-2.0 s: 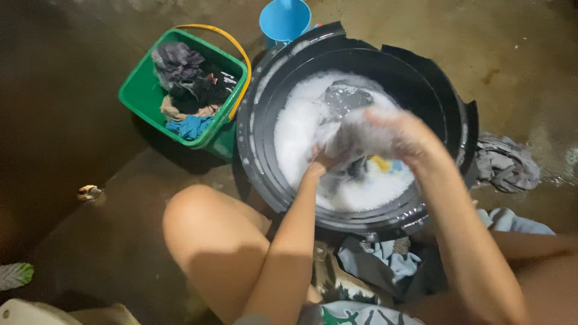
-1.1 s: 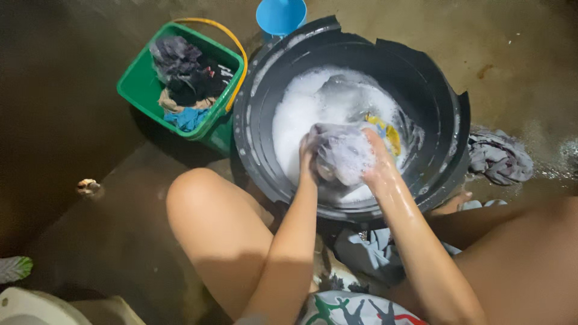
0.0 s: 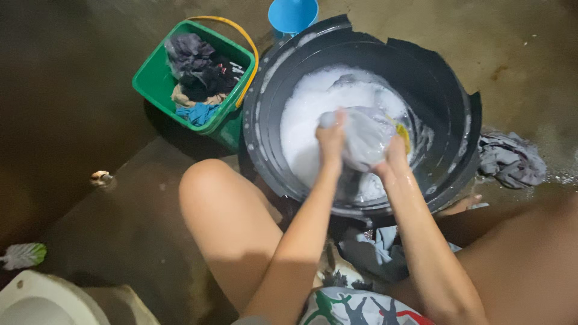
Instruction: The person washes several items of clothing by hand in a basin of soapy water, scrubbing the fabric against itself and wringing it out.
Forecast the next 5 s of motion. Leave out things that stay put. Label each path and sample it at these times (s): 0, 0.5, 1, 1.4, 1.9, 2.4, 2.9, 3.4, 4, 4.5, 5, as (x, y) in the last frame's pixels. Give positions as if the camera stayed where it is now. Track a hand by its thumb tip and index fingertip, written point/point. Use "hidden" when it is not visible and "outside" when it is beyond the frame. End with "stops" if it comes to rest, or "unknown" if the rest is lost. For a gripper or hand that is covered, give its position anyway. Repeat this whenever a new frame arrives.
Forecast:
gray checked garment: (363, 140) (362, 118) (370, 140) (347, 134) (327, 138) (339, 162) (351, 134) (369, 152) (353, 145) (378, 118) (355, 151)
left hand: (338, 118)/(338, 127) (337, 130)/(350, 134) (398, 157)/(383, 137) (325, 106)/(308, 102) (313, 155)/(315, 139) (319, 192)/(319, 184) (328, 148)/(323, 128) (390, 145)/(380, 130) (345, 129)/(341, 112) (326, 130)/(325, 117) (372, 120)/(366, 118)
right hand: (384, 123)/(370, 117) (404, 115)/(388, 98) (395, 127)/(377, 119) (387, 122)/(378, 125) (350, 138)/(350, 121) (326, 196)/(330, 196) (384, 101)/(376, 100) (373, 132)/(366, 131) (360, 148)/(367, 123) (432, 89)/(416, 84) (374, 127)/(364, 126)

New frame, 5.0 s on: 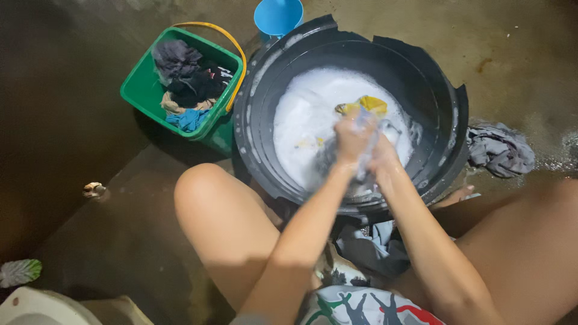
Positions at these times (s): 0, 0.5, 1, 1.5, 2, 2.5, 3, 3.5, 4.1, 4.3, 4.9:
gray checked garment: (354, 149) (384, 113) (352, 140) (366, 125) (355, 148) (359, 142) (364, 129) (361, 143) (365, 123) (376, 117) (366, 129)
left hand: (370, 118)/(364, 116) (343, 135)/(343, 130) (386, 123)/(380, 112) (355, 137)/(335, 118) (368, 128)/(370, 118) (345, 121)/(339, 110) (327, 128)/(326, 115) (355, 116)/(352, 115) (356, 134)/(348, 106) (341, 118)/(339, 104) (350, 116)/(338, 104)
right hand: (372, 125)/(362, 124) (431, 92)/(414, 82) (385, 122)/(364, 117) (364, 123)/(380, 102) (396, 113)/(377, 115) (381, 121)/(374, 110) (400, 111)/(404, 103) (370, 123)/(360, 122) (374, 107)/(369, 105) (420, 77)/(406, 79) (389, 106)/(383, 104)

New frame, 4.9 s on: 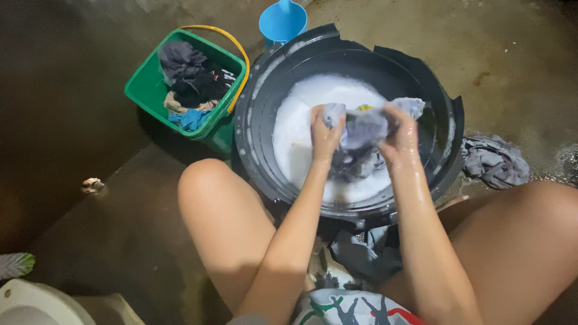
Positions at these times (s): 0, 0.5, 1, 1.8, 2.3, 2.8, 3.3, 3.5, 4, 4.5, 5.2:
gray checked garment: (363, 135) (361, 142) (358, 144) (349, 139) (328, 128) (332, 147) (341, 172) (341, 175) (337, 161) (348, 128) (352, 155)
left hand: (348, 122)/(336, 110) (345, 125)/(357, 127) (335, 121)/(333, 113) (347, 111)/(348, 102) (245, 79)/(242, 80) (303, 126)/(297, 110) (320, 140)/(312, 132) (319, 138)/(312, 129) (326, 128)/(323, 123) (325, 98)/(327, 99) (380, 110)/(374, 108)
right hand: (386, 113)/(380, 111) (372, 132)/(376, 125) (394, 116)/(387, 122) (346, 151)/(352, 133) (395, 135)/(399, 126) (341, 128)/(345, 114) (337, 135)/(348, 131) (344, 132)/(349, 126) (346, 129)/(349, 122) (380, 91)/(370, 88) (367, 136)/(364, 134)

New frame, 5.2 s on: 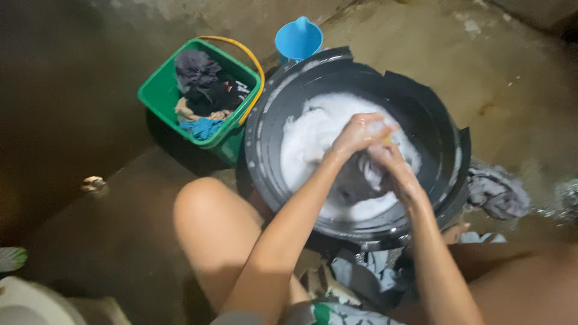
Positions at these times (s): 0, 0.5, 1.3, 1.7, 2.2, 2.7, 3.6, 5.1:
gray checked garment: (361, 170) (387, 131) (362, 154) (390, 139) (362, 167) (369, 154) (361, 165) (368, 156)
left hand: (393, 128)/(387, 125) (363, 147)/(358, 130) (337, 120)/(328, 114) (351, 156)/(351, 144) (402, 159)/(391, 152) (372, 158)/(361, 135) (350, 140)/(354, 138) (346, 129)/(348, 134)
right hand: (377, 152)/(374, 149) (415, 126)/(403, 115) (398, 126)/(383, 128) (444, 118)/(423, 105) (392, 144)/(380, 140) (443, 113)/(408, 119) (380, 144)/(376, 143) (373, 146)/(377, 137)

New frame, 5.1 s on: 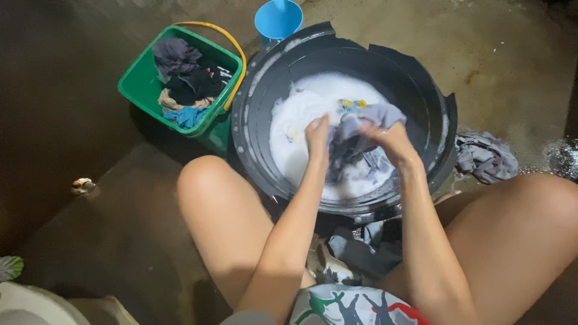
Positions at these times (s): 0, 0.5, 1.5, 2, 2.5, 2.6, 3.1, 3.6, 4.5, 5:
gray checked garment: (359, 140) (379, 109) (361, 153) (372, 134) (354, 150) (353, 148) (369, 137) (358, 152) (379, 122) (363, 146)
left hand: (335, 115)/(338, 120) (345, 138)/(341, 123) (351, 130)/(355, 122) (339, 132)/(337, 111) (347, 117)/(347, 122) (343, 121)/(337, 115) (332, 126)/(341, 115) (361, 131)/(356, 119) (335, 139)/(330, 118) (391, 121)/(385, 112)
right hand: (363, 129)/(367, 120) (401, 95)/(400, 81) (368, 143)/(373, 127) (410, 102)/(401, 98) (373, 125)/(362, 123) (375, 117)/(364, 115) (411, 103)/(397, 104) (369, 124)/(367, 122) (431, 93)/(414, 93) (389, 119)/(370, 116)

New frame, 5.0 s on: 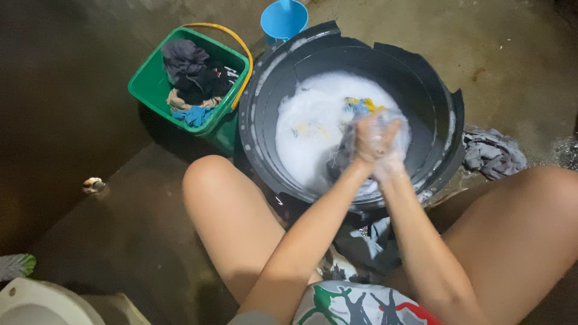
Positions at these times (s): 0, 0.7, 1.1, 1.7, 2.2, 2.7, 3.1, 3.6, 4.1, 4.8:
gray checked garment: (366, 146) (390, 105) (357, 155) (363, 158) (361, 142) (363, 154) (361, 149) (381, 118) (364, 147) (390, 104)
left hand: (393, 122)/(388, 113) (336, 138)/(339, 129) (406, 154)/(400, 145) (345, 146)/(342, 141) (342, 143)/(337, 123) (378, 118)/(372, 112) (371, 118)/(356, 113) (344, 133)/(342, 125) (367, 124)/(362, 120) (360, 138)/(351, 114)
right hand: (391, 120)/(373, 116) (440, 91)/(426, 84) (394, 124)/(373, 124) (361, 164)/(373, 145) (380, 116)/(376, 107) (382, 120)/(371, 118) (357, 145)/(367, 115) (405, 98)/(408, 86) (372, 126)/(372, 117) (397, 102)/(396, 96)

